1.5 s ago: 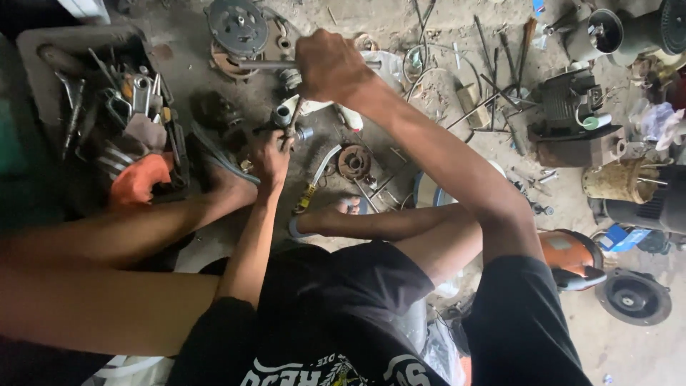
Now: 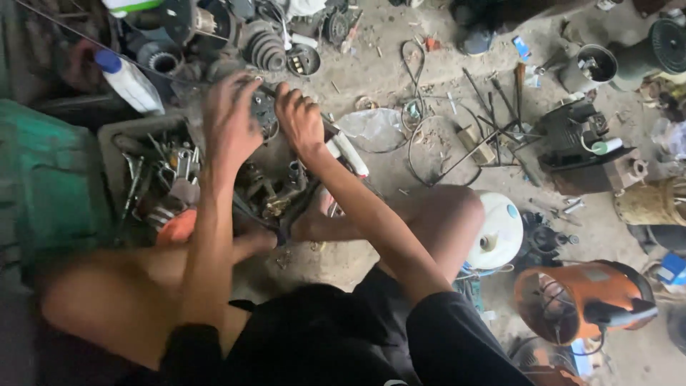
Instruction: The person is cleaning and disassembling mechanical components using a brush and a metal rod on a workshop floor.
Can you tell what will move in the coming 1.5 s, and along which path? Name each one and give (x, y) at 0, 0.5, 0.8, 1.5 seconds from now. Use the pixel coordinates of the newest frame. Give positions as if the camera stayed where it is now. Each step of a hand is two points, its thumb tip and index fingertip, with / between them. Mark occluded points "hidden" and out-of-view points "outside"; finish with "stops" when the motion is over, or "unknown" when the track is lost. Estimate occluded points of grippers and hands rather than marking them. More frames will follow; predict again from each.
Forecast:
round grey motor housing: (264, 110) (268, 119) (268, 112) (264, 144)
left hand: (247, 115)/(257, 78) (273, 106)/(266, 101) (270, 107)/(263, 101) (262, 153)/(255, 125)
right hand: (293, 90)/(292, 92) (292, 94)/(293, 96) (288, 93)/(288, 85) (274, 137)/(274, 127)

